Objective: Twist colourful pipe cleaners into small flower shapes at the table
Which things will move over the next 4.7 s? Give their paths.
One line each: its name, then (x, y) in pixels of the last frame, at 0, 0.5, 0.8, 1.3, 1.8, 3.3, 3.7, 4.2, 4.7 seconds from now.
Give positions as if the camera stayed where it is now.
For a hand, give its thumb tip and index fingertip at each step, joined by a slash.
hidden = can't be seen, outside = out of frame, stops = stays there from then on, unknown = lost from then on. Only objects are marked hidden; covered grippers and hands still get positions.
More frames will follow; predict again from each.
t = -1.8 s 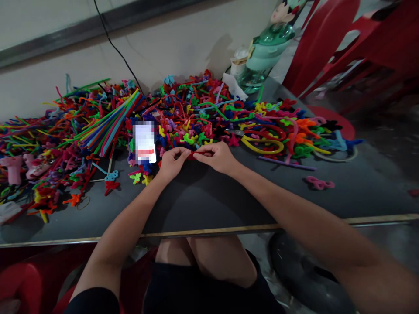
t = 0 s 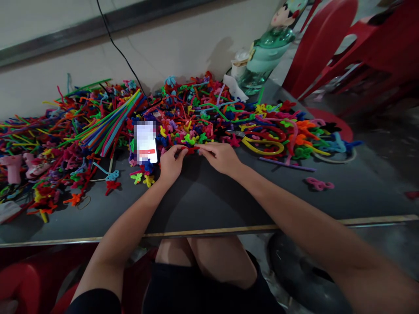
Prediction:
red pipe cleaner: (192, 151) (197, 155) (200, 157) (199, 157) (197, 155) (195, 155) (197, 152) (198, 157) (197, 163)
left hand: (185, 149)/(187, 150) (193, 153)/(195, 153) (198, 156)/(197, 155) (196, 157)/(195, 145) (193, 154)/(193, 152) (190, 152)/(190, 154) (190, 152)/(192, 153) (193, 154)/(191, 159) (196, 163)/(194, 166)
right hand: (201, 150)/(193, 146) (208, 141)/(203, 143) (204, 143)/(201, 145) (200, 151)/(194, 156) (200, 155)/(190, 153) (193, 155)/(192, 157) (194, 155)/(193, 155) (194, 158)/(196, 161) (192, 168)/(195, 167)

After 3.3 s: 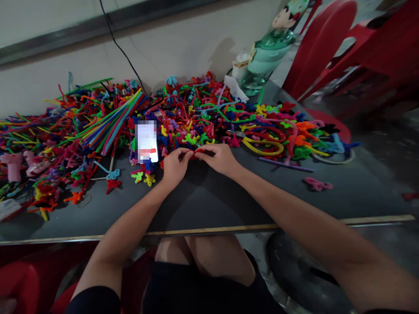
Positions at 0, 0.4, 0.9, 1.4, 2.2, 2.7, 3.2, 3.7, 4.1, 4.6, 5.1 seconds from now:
red pipe cleaner: (196, 154) (197, 152) (199, 156) (197, 162) (196, 155) (201, 165) (196, 157) (200, 153) (195, 156) (196, 156) (193, 150)
left hand: (190, 152)/(191, 153) (191, 152)/(192, 153) (193, 153)/(191, 158) (196, 162)/(195, 165) (189, 152)/(194, 149) (194, 163)/(198, 161) (189, 155)/(189, 160) (193, 157)/(193, 156) (190, 155)/(187, 160) (192, 155)/(193, 159) (191, 153)/(194, 149)
right hand: (194, 154)/(193, 156) (194, 154)/(194, 154) (195, 157)/(197, 160) (193, 167)/(195, 166) (194, 157)/(195, 159) (197, 167)/(197, 168) (196, 156)/(194, 156) (195, 156)/(194, 157) (195, 158)/(192, 158) (194, 159)/(194, 160) (194, 151)/(195, 155)

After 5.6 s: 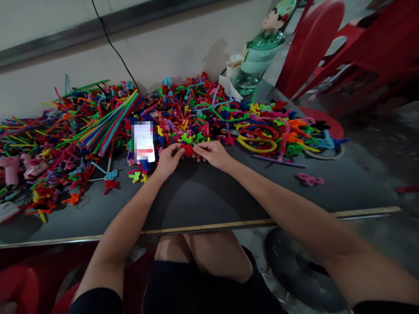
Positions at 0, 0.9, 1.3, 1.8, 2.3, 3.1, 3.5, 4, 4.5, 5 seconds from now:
red pipe cleaner: (188, 151) (198, 179) (196, 181) (185, 154) (187, 148) (187, 149) (189, 150) (188, 150) (189, 149) (185, 151)
left hand: (185, 148)/(186, 150) (191, 150)/(220, 189) (194, 154)/(211, 198) (186, 158)/(195, 141) (192, 149)/(195, 146) (185, 146)/(186, 148) (187, 148)/(188, 151) (187, 149)/(187, 150) (189, 149)/(188, 151) (183, 149)/(183, 149)
right hand: (191, 148)/(191, 156) (195, 172)/(194, 174) (196, 171)/(197, 175) (197, 142)/(191, 147) (192, 150)/(194, 153) (192, 151)/(189, 148) (193, 152)/(194, 155) (192, 152)/(194, 155) (195, 153)/(194, 156) (194, 150)/(191, 149)

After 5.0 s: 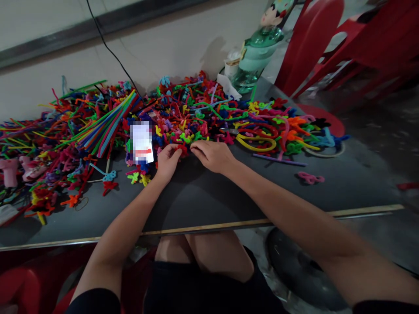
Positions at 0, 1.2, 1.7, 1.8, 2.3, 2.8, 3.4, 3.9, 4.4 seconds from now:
red pipe cleaner: (183, 151) (187, 154) (190, 159) (190, 160) (189, 164) (188, 151) (189, 158) (189, 160) (189, 151)
left hand: (181, 149)/(181, 149) (188, 153)/(187, 156) (193, 156)/(191, 162) (193, 157)/(191, 163) (193, 159)/(192, 165) (188, 151)/(188, 148) (191, 156)/(189, 158) (190, 159)/(190, 161) (188, 151)/(187, 153)
right hand: (193, 150)/(190, 149) (191, 158)/(192, 161) (195, 158)/(191, 155) (194, 158)/(192, 158) (195, 162)/(197, 164) (193, 153)/(194, 157) (191, 158)/(192, 157) (194, 157)/(192, 161) (193, 153)/(192, 150)

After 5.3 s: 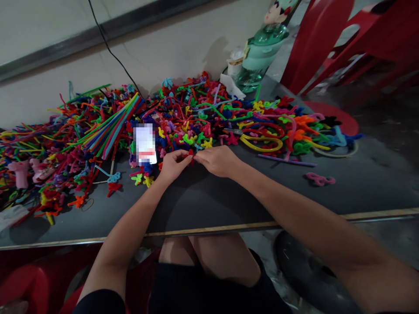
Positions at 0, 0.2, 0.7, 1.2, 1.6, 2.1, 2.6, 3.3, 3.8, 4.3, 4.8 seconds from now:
left hand: (192, 156)/(191, 159) (192, 155)/(190, 160) (193, 156)/(190, 161) (193, 155)/(191, 161) (190, 152)/(189, 151) (192, 156)/(190, 155) (175, 145)/(178, 142) (156, 140)/(135, 136) (174, 138)/(168, 130) (190, 151)/(190, 152) (192, 154)/(193, 154)
right hand: (194, 158)/(199, 162) (194, 157)/(198, 158) (196, 159)/(198, 161) (197, 159)/(199, 162) (194, 155)/(193, 152) (194, 156)/(192, 155) (193, 151)/(194, 156) (195, 150)/(194, 154) (194, 149)/(194, 152) (193, 152)/(193, 153) (195, 151)/(196, 157)

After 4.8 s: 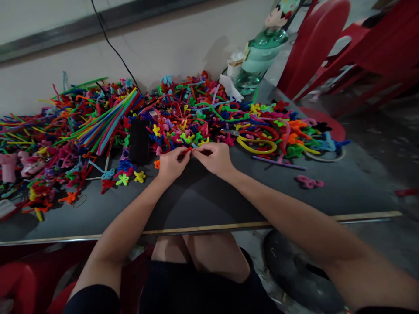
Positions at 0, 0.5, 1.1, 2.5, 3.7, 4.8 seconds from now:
right hand: (191, 150)/(193, 156) (193, 153)/(194, 152) (191, 159)/(191, 155) (197, 154)/(194, 156) (190, 149)/(191, 149) (190, 156)/(189, 147)

